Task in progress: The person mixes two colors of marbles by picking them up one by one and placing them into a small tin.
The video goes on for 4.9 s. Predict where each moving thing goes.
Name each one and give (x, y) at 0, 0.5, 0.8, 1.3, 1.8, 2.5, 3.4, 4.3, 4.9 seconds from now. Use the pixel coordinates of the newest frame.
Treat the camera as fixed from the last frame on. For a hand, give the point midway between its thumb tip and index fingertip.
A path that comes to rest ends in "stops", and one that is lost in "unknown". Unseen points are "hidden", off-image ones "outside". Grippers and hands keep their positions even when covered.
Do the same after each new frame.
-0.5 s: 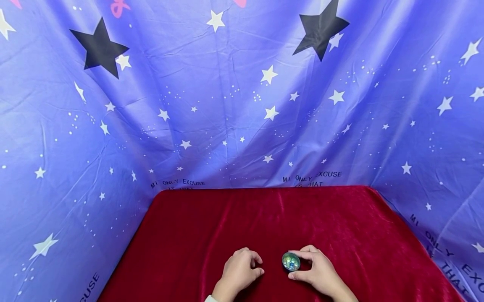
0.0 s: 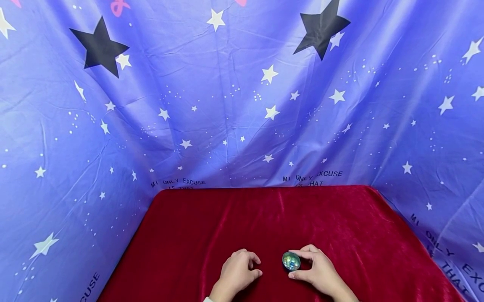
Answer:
small glass marble: hidden hidden hidden hidden hidden hidden (252, 275) (263, 264) (269, 259)
left hand: (266, 272) (264, 275) (263, 277) (259, 283) (257, 285) (255, 285) (258, 282) (269, 270) (276, 264)

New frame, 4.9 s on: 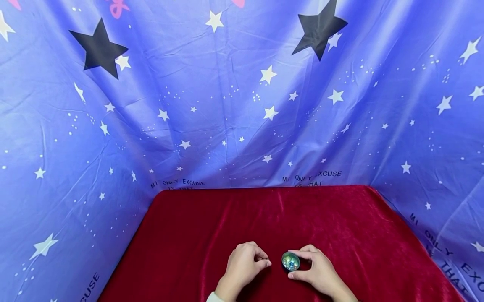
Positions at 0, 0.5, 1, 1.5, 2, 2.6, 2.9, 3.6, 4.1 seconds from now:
small glass marble: (268, 259) (272, 258) (276, 257) (281, 258) (283, 259) (285, 260) (286, 261) hidden hidden
left hand: (275, 264) (279, 263) (283, 261) (288, 262) (291, 264) (292, 265) (293, 265) (271, 272) (248, 289)

